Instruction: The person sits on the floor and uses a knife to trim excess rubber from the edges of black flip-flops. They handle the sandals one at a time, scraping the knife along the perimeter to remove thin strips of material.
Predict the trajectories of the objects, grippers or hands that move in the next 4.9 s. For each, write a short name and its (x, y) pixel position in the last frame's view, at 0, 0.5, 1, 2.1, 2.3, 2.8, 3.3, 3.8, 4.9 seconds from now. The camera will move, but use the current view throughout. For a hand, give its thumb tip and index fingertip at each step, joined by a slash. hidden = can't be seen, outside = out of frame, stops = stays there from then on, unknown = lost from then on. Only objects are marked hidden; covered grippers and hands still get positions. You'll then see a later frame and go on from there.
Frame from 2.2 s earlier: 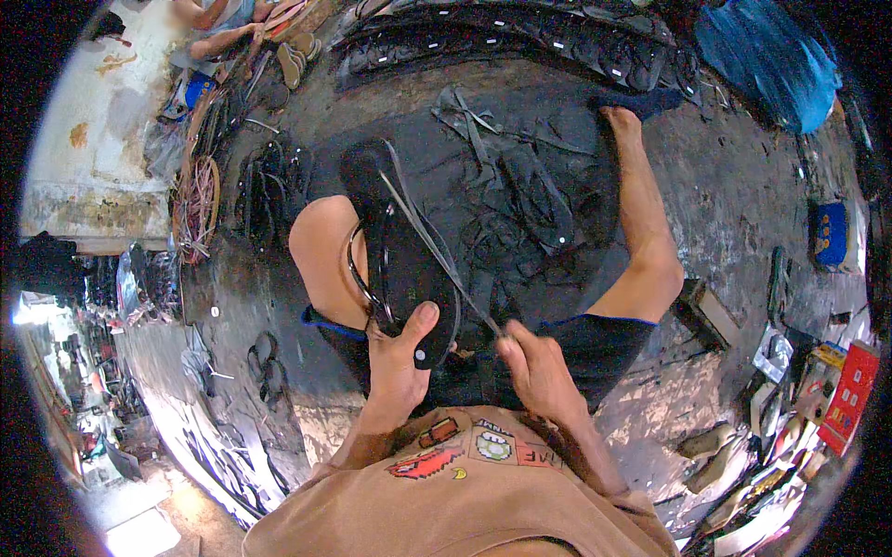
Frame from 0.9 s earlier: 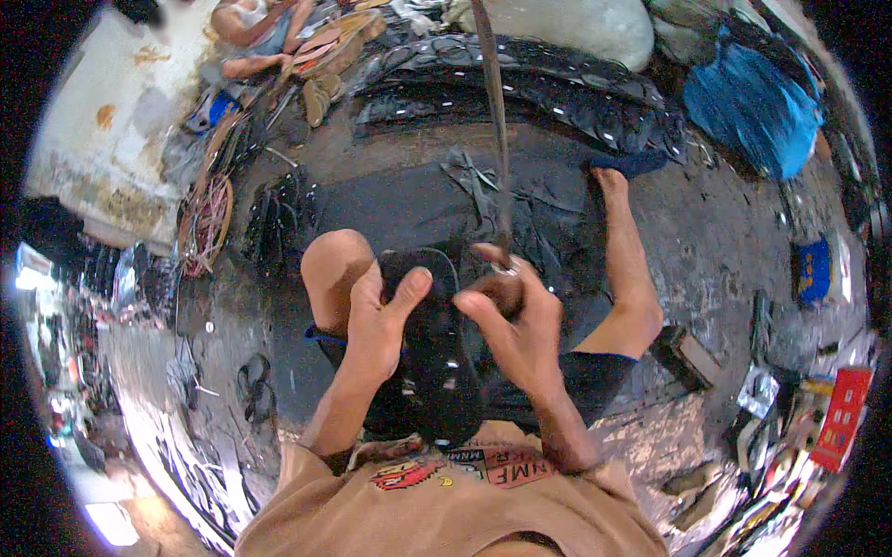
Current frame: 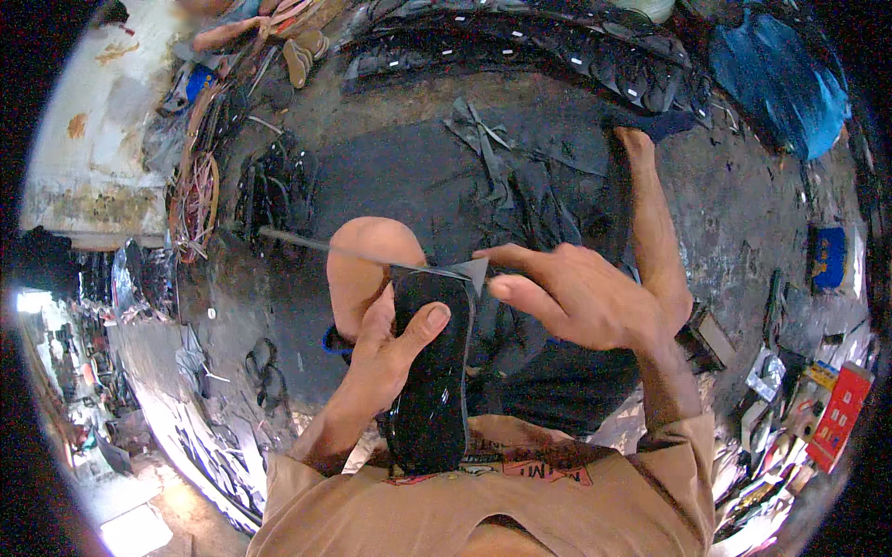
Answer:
long knife with wooden handle: (411, 270) (622, 218) (545, 314) (762, 378) (740, 337) (702, 215) (518, 372) (450, 297) (560, 344)
black flip-flop: (429, 369) (400, 220) (442, 264) hidden hidden hidden hidden hidden hidden
black flip-flop: (544, 209) (544, 209) (544, 209) (544, 209) (558, 226) (610, 242) (447, 382) (442, 379) (468, 246)
left hand: (445, 310)/(443, 286) (427, 236)/(421, 205) (471, 294)/(462, 264) (443, 134)/(441, 92) (556, 250)/(578, 237) (601, 268)/(587, 229) (446, 304)/(452, 294) (460, 333)/(451, 313) (491, 263)/(495, 255)
right hand: (500, 287)/(492, 255) (611, 285)/(587, 270) (570, 367)/(578, 358) (756, 389)/(733, 376) (733, 348)/(710, 339) (625, 251)/(640, 241) (551, 426)/(547, 417) (513, 352)/(514, 335) (566, 406)/(563, 393)

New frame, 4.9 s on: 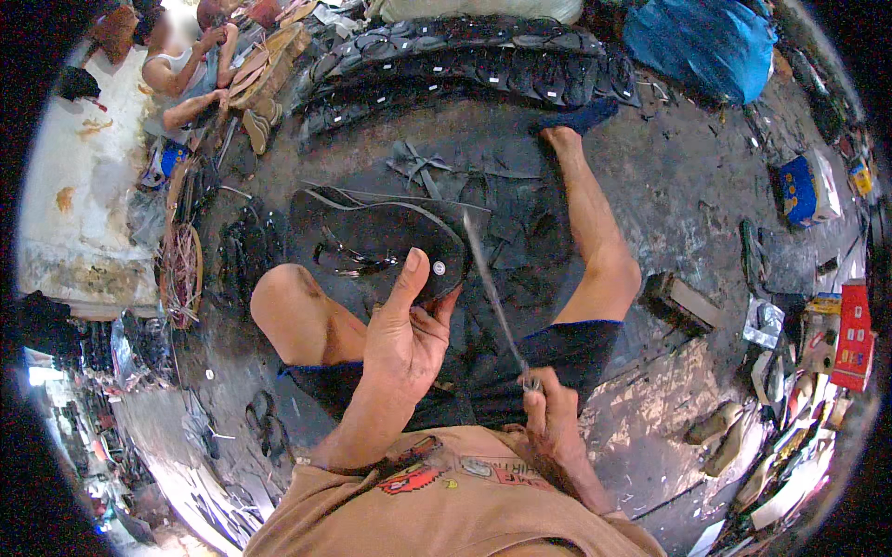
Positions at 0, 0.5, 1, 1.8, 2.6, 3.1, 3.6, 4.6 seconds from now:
long knife with wooden handle: (507, 331) (435, 285) (418, 307) (389, 271) (460, 183) (465, 349) (466, 197) (444, 304)
black flip-flop: (379, 246) (387, 289) (378, 292) (381, 296) (418, 348) (385, 380) (373, 303) (383, 294)
left hand: (402, 258)/(410, 253) (434, 337)/(413, 309) (349, 331)/(377, 309) (389, 330)/(390, 314) (388, 290)/(400, 272) (385, 309)/(396, 307) (350, 283)/(341, 253) (419, 316)/(410, 291)
right hand: (526, 388)/(525, 379) (491, 337)/(495, 321) (457, 364)/(453, 347) (417, 302)/(433, 297) (419, 275)/(427, 253) (507, 387)/(515, 380) (475, 196)/(459, 188) (506, 351)/(516, 348)

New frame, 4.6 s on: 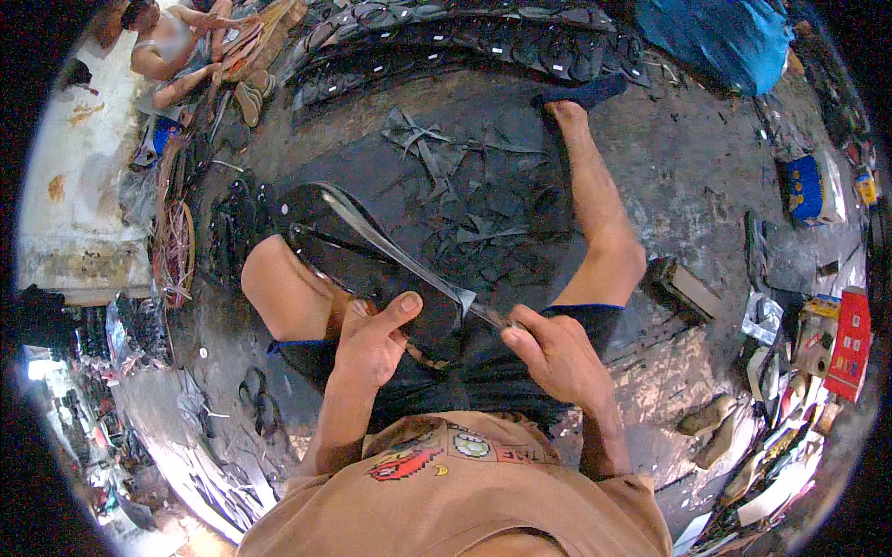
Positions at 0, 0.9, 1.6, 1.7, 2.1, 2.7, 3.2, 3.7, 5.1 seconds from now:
long knife with wooden handle: (439, 283) (395, 259) (561, 123) (613, 81) (560, 16) (752, 104) (810, 187) (700, 303) (669, 296)
black flip-flop: (374, 272) (360, 268) (228, 201) hidden hidden hidden hidden hidden hidden
rubber sheet of black flip-flops: (481, 45) (481, 45) (481, 45) (481, 45) (469, 55) (565, 66) (630, 111) (604, 103) (592, 147)
black flip-flop: hidden hidden hidden hidden hidden (414, 65) (482, 96) (478, 86) (463, 153)
left hand: (411, 297)/(403, 268) (373, 293)/(382, 286) (217, 238)/(232, 239) (246, 257)/(253, 257) (301, 266)/(304, 269) (408, 96)/(414, 111) (463, 117)/(463, 121) (500, 84)/(499, 88) (500, 144)/(502, 157)
right hand: (503, 335)/(514, 332) (434, 305)/(452, 302) (534, 159)/(543, 156) (581, 100)/(587, 106) (536, 9)/(544, 9) (716, 92)/(725, 87) (790, 169)/(786, 178) (695, 322)/(688, 317) (654, 293)/(657, 280)

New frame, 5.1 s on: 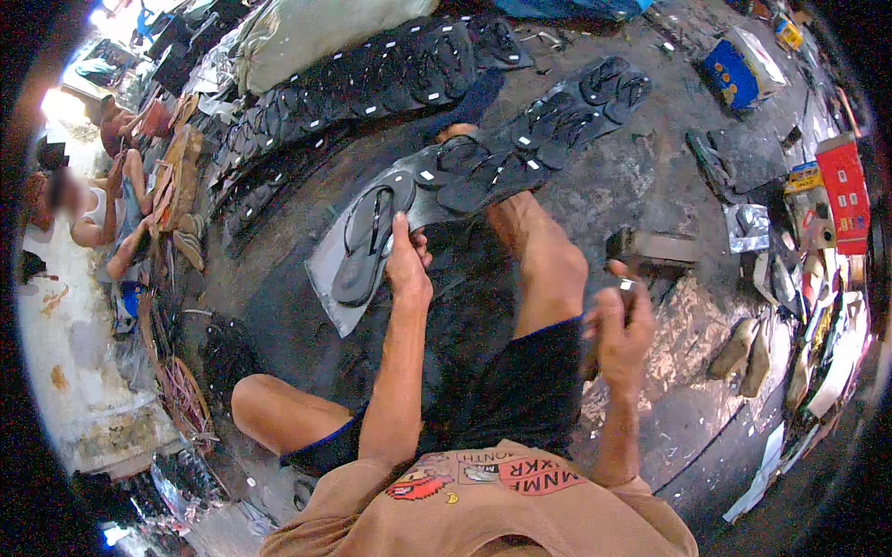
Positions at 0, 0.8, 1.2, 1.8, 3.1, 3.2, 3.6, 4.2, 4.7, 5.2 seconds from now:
long knife with wooden handle: (624, 285) (428, 222) (396, 169) (413, 171) (388, 351) (389, 361) (368, 365) (372, 359) (330, 326) (334, 181)
rubber sheet of black flip-flops: (491, 167) (490, 175) (535, 142) stops
black flip-flop: (371, 240) (375, 254) (306, 259) (290, 272) (339, 382) (338, 392) (316, 375) (325, 376) (344, 384) (313, 415)
left hand: (398, 215)/(410, 223) (402, 231)/(420, 247) (326, 277)/(343, 282) (326, 299)/(310, 279) (334, 411)/(337, 385) (335, 414)/(340, 388) (325, 397)/(330, 375) (353, 398)/(334, 379) (370, 414)/(358, 397) (353, 454)/(329, 425)
right hand: (607, 292)/(606, 274) (439, 256)/(449, 263) (397, 181)/(380, 222) (398, 256)/(406, 264) (429, 422)/(411, 392) (424, 422)/(409, 392) (438, 427)/(440, 421) (436, 400)/(446, 389) (398, 369)/(390, 344) (327, 219)/(337, 212)

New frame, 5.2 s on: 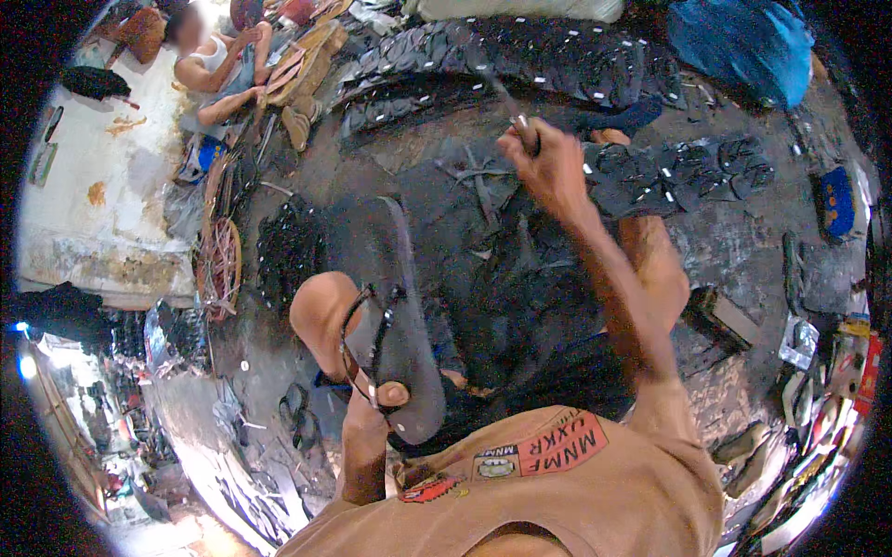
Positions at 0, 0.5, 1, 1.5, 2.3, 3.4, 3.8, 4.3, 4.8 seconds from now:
long knife with wooden handle: (516, 118) (483, 186) (493, 376) (391, 305) (524, 181) (465, 306) (468, 332) (413, 236) (557, 185)
black flip-flop: (393, 320) (441, 365) (406, 395) (405, 394) (399, 270) (427, 284) (431, 299) (412, 287) (476, 311)
left hand: (417, 374)/(402, 337) (433, 303)/(439, 290) (405, 327)/(424, 330) (419, 336)/(426, 329) (417, 266)/(449, 240) (433, 286)/(437, 290) (428, 303)/(430, 301) (402, 298)/(430, 306) (457, 332)/(439, 304)
right hand: (496, 147)/(504, 147) (492, 297)/(504, 268) (531, 418)/(538, 408) (459, 311)/(471, 304) (531, 264)/(526, 274) (504, 388)/(511, 363) (515, 381)/(521, 375) (456, 272)/(470, 268) (496, 252)/(498, 251)

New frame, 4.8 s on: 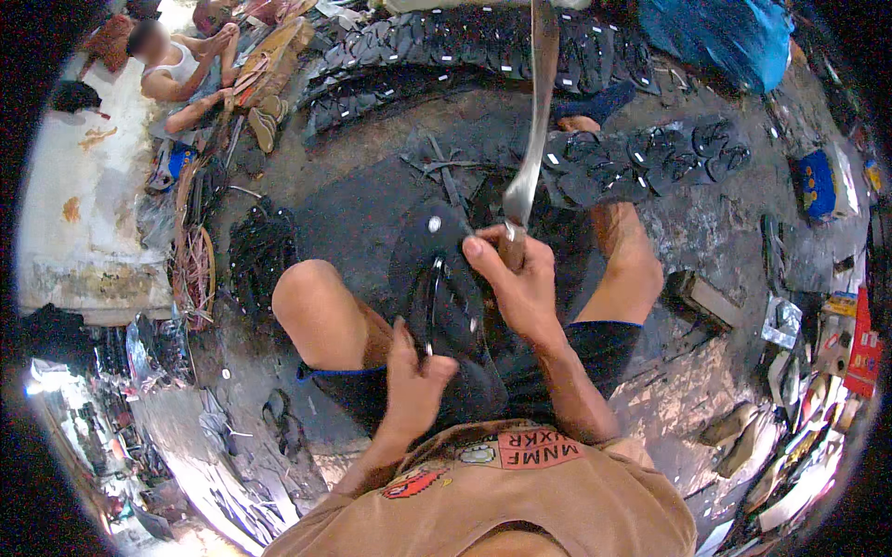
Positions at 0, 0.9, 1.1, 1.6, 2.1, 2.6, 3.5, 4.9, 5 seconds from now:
long knife with wooden handle: (527, 174) (581, 177) (592, 178) (641, 185) (722, 261) (526, 257) (596, 251) (548, 245) (545, 229)
rubber sheet of black flip-flops: (644, 160) (644, 160) (644, 160) (657, 155) (542, 165) (541, 176) (598, 184) (533, 204) (530, 208)
black flip-flop: (446, 306) (421, 389) (269, 292) hidden hidden hidden hidden hidden hidden
rubber piece with a flip-flop pair: hidden hidden hidden hidden (444, 169) (438, 186) (362, 174) stops
left hand: (428, 329)/(409, 300) (382, 306)/(384, 299) (194, 258)/(210, 246) (181, 315)/(177, 304) (501, 182)/(492, 176) (486, 196)/(483, 198) (374, 237)/(392, 240) (515, 205)/(510, 207) (516, 207)/(513, 209)
right hand: (464, 246)/(467, 244) (468, 302)/(470, 303) (556, 219)/(558, 231) (615, 171)/(619, 173) (676, 267)/(671, 256) (522, 296)/(528, 308) (582, 273)/(573, 302) (542, 280)/(546, 296) (543, 264)/(546, 281)

